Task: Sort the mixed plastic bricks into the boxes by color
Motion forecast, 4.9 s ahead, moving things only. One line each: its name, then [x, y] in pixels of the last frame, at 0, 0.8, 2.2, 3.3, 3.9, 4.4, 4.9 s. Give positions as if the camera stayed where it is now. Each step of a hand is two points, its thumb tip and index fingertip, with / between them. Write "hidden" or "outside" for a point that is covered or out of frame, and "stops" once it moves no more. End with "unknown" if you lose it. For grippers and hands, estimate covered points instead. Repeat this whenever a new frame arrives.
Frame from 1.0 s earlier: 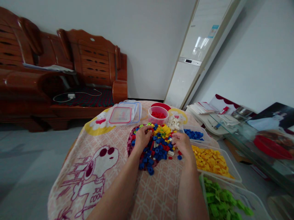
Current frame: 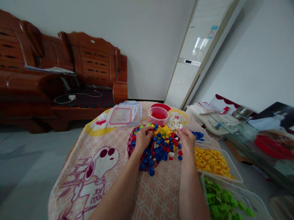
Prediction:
right hand: [180, 130]/[182, 126] [179, 137]/[175, 134] [184, 132]/[185, 125] [177, 138]/[176, 140] [181, 134]/[179, 132] [184, 133]/[183, 129] [180, 138]/[176, 132]

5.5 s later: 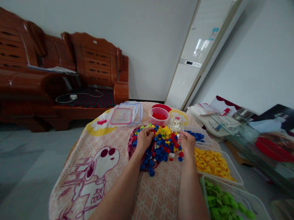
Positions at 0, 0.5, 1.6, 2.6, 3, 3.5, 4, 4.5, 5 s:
right hand: [182, 135]/[179, 131] [185, 133]/[184, 128] [172, 145]/[173, 149] [186, 132]/[185, 127] [188, 135]/[184, 135] [179, 141]/[177, 146] [184, 136]/[182, 137] [185, 134]/[184, 132] [177, 138]/[174, 136]

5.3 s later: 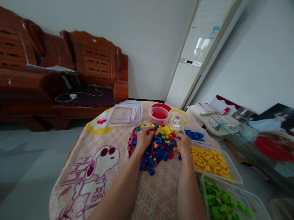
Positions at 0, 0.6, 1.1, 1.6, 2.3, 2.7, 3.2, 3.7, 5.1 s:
left hand: [152, 132]/[154, 128] [152, 132]/[154, 128] [152, 132]/[154, 128] [152, 132]/[154, 128] [152, 132]/[154, 128] [152, 132]/[154, 128] [152, 132]/[154, 128] [178, 152]/[181, 153] [160, 135]/[163, 134]
right hand: [176, 138]/[174, 136] [188, 134]/[188, 131] [184, 134]/[182, 132] [177, 143]/[173, 140] [180, 139]/[177, 138] [176, 142]/[174, 141] [189, 135]/[189, 130] [193, 132]/[191, 129] [177, 138]/[174, 137]

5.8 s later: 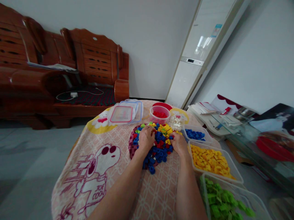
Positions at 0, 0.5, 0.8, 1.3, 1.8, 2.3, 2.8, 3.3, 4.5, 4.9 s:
small blue brick: [171, 137] [183, 132] [188, 131] hidden hidden hidden hidden hidden hidden hidden
right hand: [172, 140]/[170, 136] [182, 133]/[183, 130] [188, 133]/[191, 129] [168, 146]/[171, 148] [171, 148]/[170, 149] [174, 145]/[172, 142] [190, 133]/[192, 130] [173, 149]/[171, 149] [185, 133]/[185, 132] [186, 133]/[185, 130]

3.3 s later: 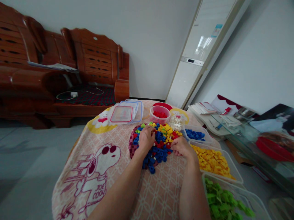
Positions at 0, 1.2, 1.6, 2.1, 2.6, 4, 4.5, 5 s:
left hand: [153, 133]/[156, 131] [153, 133]/[156, 131] [154, 133]/[156, 131] [163, 139]/[167, 136] [147, 133]/[148, 131] [154, 135]/[156, 130] stops
right hand: [173, 149]/[171, 149] [186, 133]/[185, 132] [186, 133]/[185, 130] [172, 136]/[170, 135] [174, 139]/[171, 137] [171, 138]/[167, 139] [193, 133]/[195, 131] [187, 131]/[188, 131]

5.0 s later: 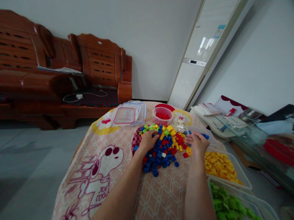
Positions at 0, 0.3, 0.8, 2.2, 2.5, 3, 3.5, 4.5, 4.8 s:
right hand: [191, 133]/[191, 132] [171, 137]/[170, 136] [170, 139]/[170, 139] [170, 144]/[168, 142] [170, 143]/[169, 144] [186, 133]/[187, 133] [190, 134]/[190, 132] [172, 136]/[170, 138] [185, 133]/[184, 136]

